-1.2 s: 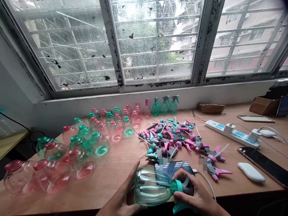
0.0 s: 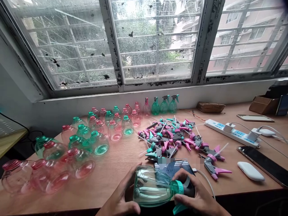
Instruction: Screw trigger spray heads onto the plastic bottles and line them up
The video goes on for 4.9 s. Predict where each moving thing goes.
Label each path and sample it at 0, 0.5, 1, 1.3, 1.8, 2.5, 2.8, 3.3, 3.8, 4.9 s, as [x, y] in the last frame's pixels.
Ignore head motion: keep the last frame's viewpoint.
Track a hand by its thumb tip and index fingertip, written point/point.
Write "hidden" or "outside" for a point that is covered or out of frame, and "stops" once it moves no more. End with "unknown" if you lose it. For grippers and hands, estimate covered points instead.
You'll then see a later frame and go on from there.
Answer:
clear green plastic bottle: [153, 187] [151, 197] [151, 196] [152, 189] [153, 184] [153, 184] [153, 186] [152, 188] [153, 183] [151, 186]
left hand: [135, 213]/[142, 165] outside/[138, 180] unknown
right hand: [174, 198]/[173, 185] [178, 215]/[172, 193] [179, 208]/[173, 193] [176, 199]/[173, 188] [176, 194]/[174, 184] [174, 193]/[173, 183] [174, 194]/[173, 184] [175, 196]/[172, 184] [172, 195]/[172, 182] [172, 196]/[172, 186]

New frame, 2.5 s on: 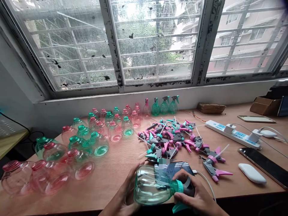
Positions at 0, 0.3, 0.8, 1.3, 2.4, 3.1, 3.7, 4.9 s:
left hand: [142, 203]/[138, 164] [138, 214]/[141, 165] [142, 215]/[143, 166] [140, 208]/[139, 164] [141, 215]/[140, 164] [142, 207]/[139, 165] outside/[142, 166] outside/[143, 167]

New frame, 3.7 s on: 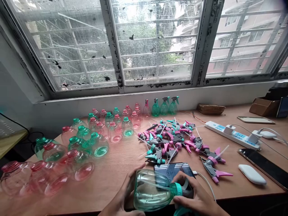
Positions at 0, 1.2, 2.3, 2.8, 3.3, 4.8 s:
left hand: outside/[141, 167] outside/[143, 168] outside/[140, 169] outside/[141, 167] [141, 214]/[140, 167] [143, 207]/[140, 166]

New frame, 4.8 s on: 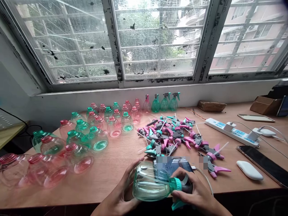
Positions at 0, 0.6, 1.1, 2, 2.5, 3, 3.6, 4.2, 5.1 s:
clear green plastic bottle: [152, 181] [152, 181] [151, 182] [151, 184] [152, 186] [151, 183] [151, 180] [152, 181] [154, 187]
left hand: [141, 200]/[139, 161] [140, 206]/[141, 162] [139, 207]/[139, 163] [137, 211]/[138, 163] [141, 208]/[142, 163] [140, 202]/[140, 164] [139, 200]/[137, 161] [140, 204]/[137, 160] [138, 207]/[140, 168]

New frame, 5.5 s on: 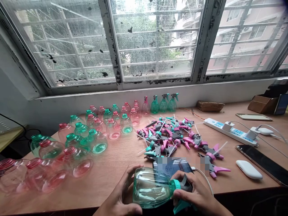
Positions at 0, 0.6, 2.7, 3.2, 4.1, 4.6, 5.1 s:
clear green plastic bottle: [152, 188] [153, 192] [180, 105] stops
teal and grey trigger spray head: [183, 190] [185, 194] hidden [183, 95] stops
clear pink plastic bottle: [78, 162] [78, 162] [78, 162] [92, 157] [123, 146] [139, 150] [143, 132]
pink and grey trigger spray head: [212, 169] [212, 169] [212, 169] [212, 169] [235, 151] [201, 158] [179, 141]
left hand: [136, 215]/[138, 166] outside/[140, 169] [113, 154]/[111, 142] unknown

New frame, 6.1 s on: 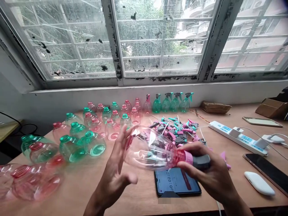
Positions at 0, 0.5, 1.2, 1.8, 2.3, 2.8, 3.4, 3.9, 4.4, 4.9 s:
clear pink plastic bottle: [148, 149] [146, 150] [146, 155] [144, 150] [145, 150] [146, 149] [146, 147] [148, 146] [150, 148] [153, 148]
pink and grey trigger spray head: [196, 161] [190, 162] [188, 160] [191, 161] [191, 162] [195, 162] [192, 162] [196, 160] stops
left hand: [140, 171]/[129, 126] [144, 170]/[128, 126] [136, 165]/[126, 137] [146, 168]/[127, 131] [141, 166]/[126, 136] [142, 170]/[127, 147] [137, 161]/[128, 139] [137, 160]/[130, 139] [138, 161]/[132, 142] [137, 158]/[133, 142]
right hand: [175, 162]/[179, 154] [171, 165]/[175, 156] [176, 159]/[177, 158] [174, 164]/[176, 157] [173, 162]/[177, 156] [175, 164]/[180, 156] [172, 164]/[177, 156] [178, 159]/[181, 155] [180, 158]/[180, 155] [182, 158]/[182, 155]

